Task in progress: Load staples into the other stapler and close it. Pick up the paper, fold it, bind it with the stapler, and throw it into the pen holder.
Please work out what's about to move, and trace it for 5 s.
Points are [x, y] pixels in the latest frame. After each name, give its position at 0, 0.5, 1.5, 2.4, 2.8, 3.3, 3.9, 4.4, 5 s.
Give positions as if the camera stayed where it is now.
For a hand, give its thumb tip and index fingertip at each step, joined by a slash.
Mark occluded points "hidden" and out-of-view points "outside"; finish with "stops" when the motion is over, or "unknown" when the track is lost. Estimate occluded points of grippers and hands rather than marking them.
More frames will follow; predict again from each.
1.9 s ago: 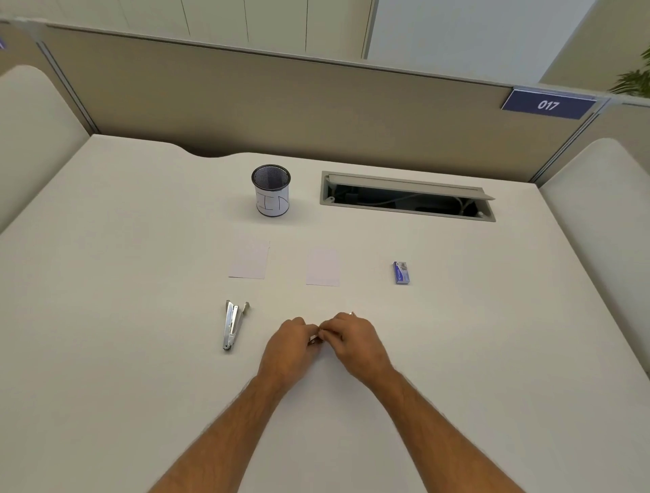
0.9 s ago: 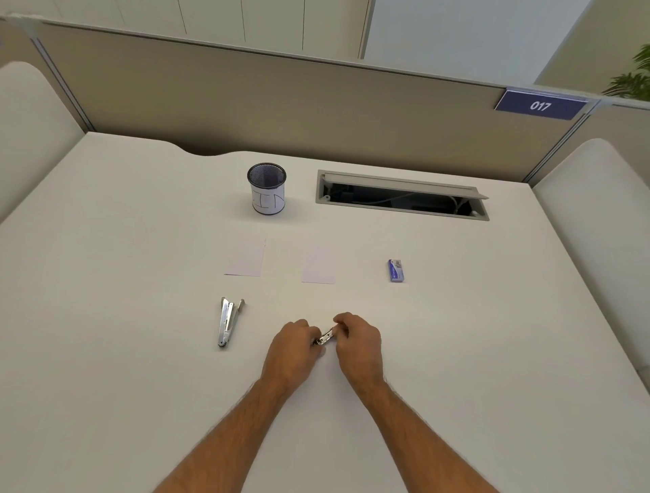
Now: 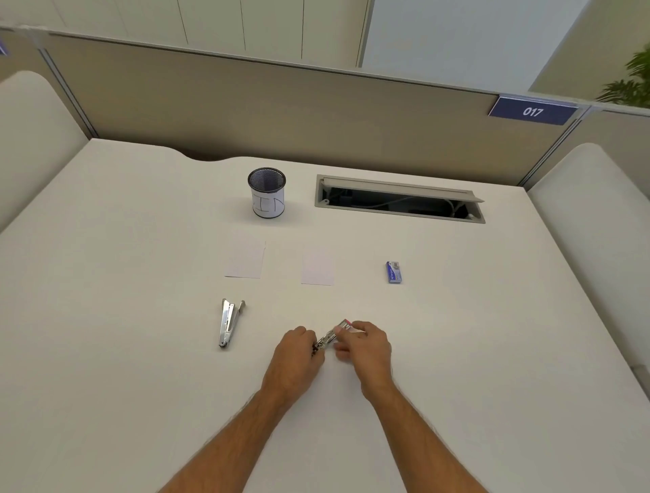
metal stapler with pink tips: [327, 340] [332, 334] [327, 331] [318, 323] [314, 329] stops
left hand: [318, 346]/[312, 350] [332, 349]/[327, 346] [318, 342]/[321, 325] [285, 309]/[292, 302] [282, 295]/[288, 293] [290, 269]/[291, 258] [317, 258]/[309, 231] [310, 249]/[302, 228] [297, 242]/[301, 245]
right hand: [337, 329]/[347, 326] [336, 326]/[340, 312] [332, 339]/[324, 320] [315, 319]/[323, 325] [310, 295]/[330, 303] [319, 271]/[343, 268] [316, 270]/[342, 257] stops

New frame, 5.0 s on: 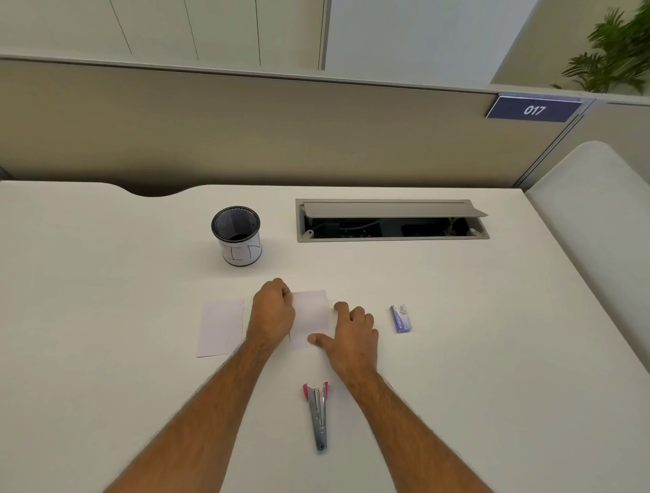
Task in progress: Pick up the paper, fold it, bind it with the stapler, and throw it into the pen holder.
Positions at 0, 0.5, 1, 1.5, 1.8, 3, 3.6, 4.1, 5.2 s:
metal stapler with pink tips: [318, 415] [318, 415] [318, 415] [318, 415] [318, 415] [318, 415] [318, 415] [315, 397] [314, 409]
small white paper slip: [310, 315] [314, 332] [306, 332] [314, 347] [316, 349] [314, 343] [306, 357] [276, 358] [297, 367]
left hand: [282, 296]/[287, 299] [283, 308]/[278, 306] [273, 337]/[277, 338] [286, 355]/[290, 358] [298, 357]/[295, 348] [319, 375]/[298, 339] [296, 361]/[295, 367] [263, 364]/[260, 371] [288, 376]/[287, 381]
right hand: [310, 330]/[336, 306] [328, 331]/[329, 323] [328, 361]/[317, 354] [332, 355]/[334, 361] [333, 359]/[340, 361] [325, 366]/[339, 345] [338, 361]/[327, 344] [318, 396]/[326, 386] [306, 391]/[296, 400]

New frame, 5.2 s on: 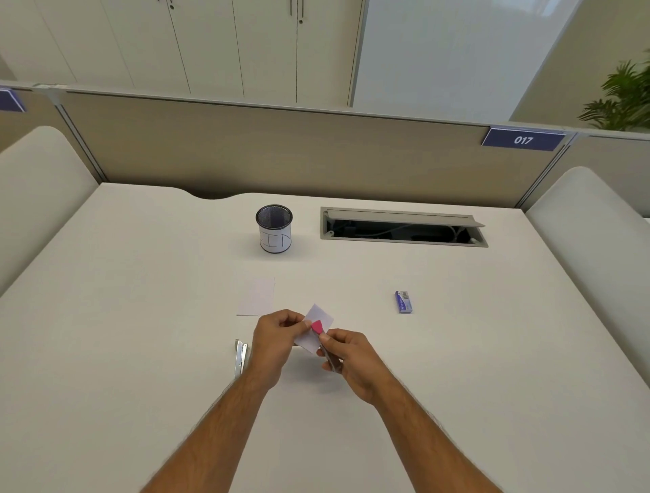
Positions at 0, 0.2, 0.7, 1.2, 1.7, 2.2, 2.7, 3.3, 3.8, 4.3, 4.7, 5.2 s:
metal stapler with pink tips: [327, 347] [327, 346] [329, 347] [330, 342] [335, 349] [341, 357] [342, 362] [345, 369] stops
small white paper slip: [315, 325] [315, 326] [319, 325] [316, 327] [301, 324] [299, 322] [316, 321] [323, 317] [326, 314] [309, 295] [284, 222] [269, 219]
left hand: [308, 323]/[308, 326] [312, 325]/[309, 327] [320, 321]/[318, 329] [305, 321]/[309, 329] [287, 325]/[291, 327] [286, 325]/[289, 328] [302, 320]/[304, 324] [301, 323]/[303, 311] [304, 321]/[305, 313] [290, 302]/[291, 294] [252, 274]/[255, 269] [247, 261]/[249, 256]
right hand: [321, 333]/[313, 343] [321, 331]/[315, 345] [322, 331]/[320, 347] [325, 329]/[318, 344] [334, 351]/[343, 367] [338, 352]/[350, 359] [318, 323]/[324, 328] [331, 319]/[329, 316] [329, 316]/[331, 311] [325, 287]/[322, 288] [301, 225]/[295, 221] [278, 214]/[277, 221]

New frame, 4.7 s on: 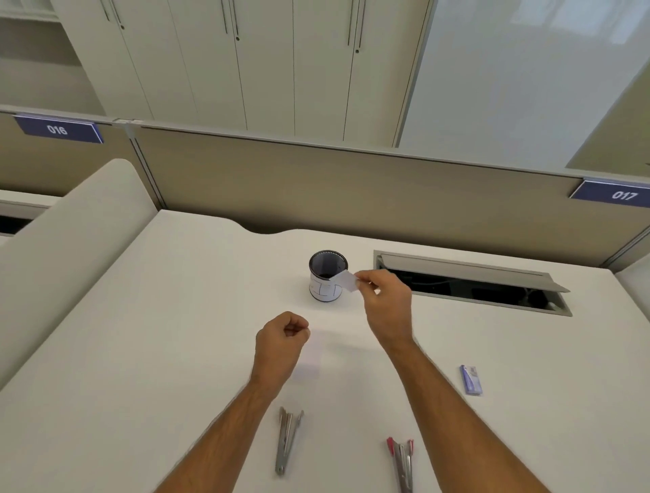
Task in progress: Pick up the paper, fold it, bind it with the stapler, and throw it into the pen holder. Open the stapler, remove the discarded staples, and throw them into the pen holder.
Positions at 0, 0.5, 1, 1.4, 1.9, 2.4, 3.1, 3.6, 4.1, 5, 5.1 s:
silver-grey stapler: [286, 440] [286, 440] [286, 440] [294, 424] [294, 437] [294, 453] [290, 459] [293, 434] [309, 432] [314, 444] [318, 444]
small white paper slip: [344, 281] [323, 267] hidden hidden hidden hidden hidden hidden hidden hidden hidden
left hand: [304, 336]/[308, 331] [299, 315]/[301, 311] [283, 335]/[287, 331] [314, 423]/[288, 394] [311, 432]/[301, 422] [291, 416]/[298, 397] [286, 427]/[296, 412] [270, 408]/[266, 401] [300, 451]/[300, 424] [325, 433]/[340, 411] [332, 424]/[330, 425]
right hand: [363, 285]/[356, 281] [333, 262]/[331, 269] [337, 295]/[331, 288] [322, 397]/[316, 385] [302, 416]/[299, 411] [306, 418]/[299, 417] [298, 429]/[297, 428] [335, 401]/[331, 387] [346, 396]/[338, 381] [344, 401]/[336, 386] [344, 401]/[336, 387]

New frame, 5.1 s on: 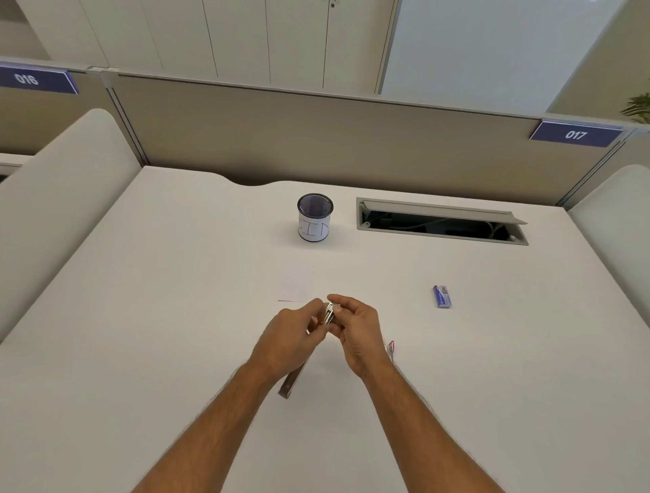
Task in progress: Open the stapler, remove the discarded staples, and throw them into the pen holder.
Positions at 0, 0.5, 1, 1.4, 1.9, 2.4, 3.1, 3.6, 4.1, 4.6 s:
silver-grey stapler: [317, 331] [327, 320] [321, 314] [316, 315] [307, 320] [307, 319] [294, 324] [291, 340] [284, 351] [284, 351]
small piece of staples: hidden hidden hidden hidden hidden hidden [325, 311] [324, 302] [320, 287] [326, 238]
left hand: [328, 323]/[326, 321] [319, 326]/[322, 317] [322, 322]/[319, 328] [314, 319]/[310, 335] [307, 322]/[308, 330] [304, 325]/[305, 337] [293, 327]/[290, 337] [288, 351]/[286, 356] [291, 302]/[287, 297] [296, 244]/[296, 243]
right hand: [336, 311]/[328, 301] [349, 308]/[342, 298] [345, 294]/[339, 283] [342, 292]/[343, 279] [316, 313]/[312, 313] [318, 318]/[311, 322] [335, 308]/[326, 309] [334, 301]/[325, 303] [328, 285]/[322, 289] [334, 235]/[328, 239]

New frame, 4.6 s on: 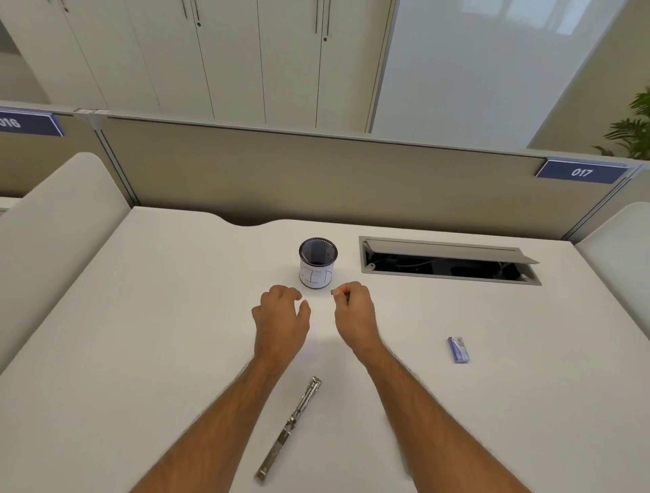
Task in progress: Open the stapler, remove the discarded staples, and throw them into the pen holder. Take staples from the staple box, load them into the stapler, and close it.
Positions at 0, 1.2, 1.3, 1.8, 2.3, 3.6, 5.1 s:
small blue staple box: [458, 350] [458, 350] [455, 349] [437, 342] [387, 367] [362, 388] [359, 390]
left hand: [300, 300]/[299, 298] [341, 311]/[345, 322] [349, 318]/[353, 329] [395, 341]/[396, 348] [376, 371]/[378, 360] [357, 384]/[350, 386] [354, 388]/[348, 388]
right hand: [341, 288]/[335, 293] [415, 316]/[424, 309] [429, 332]/[445, 323] [437, 350]/[446, 354] [395, 378]/[394, 359] [398, 403]/[388, 378] [386, 382]/[385, 388]

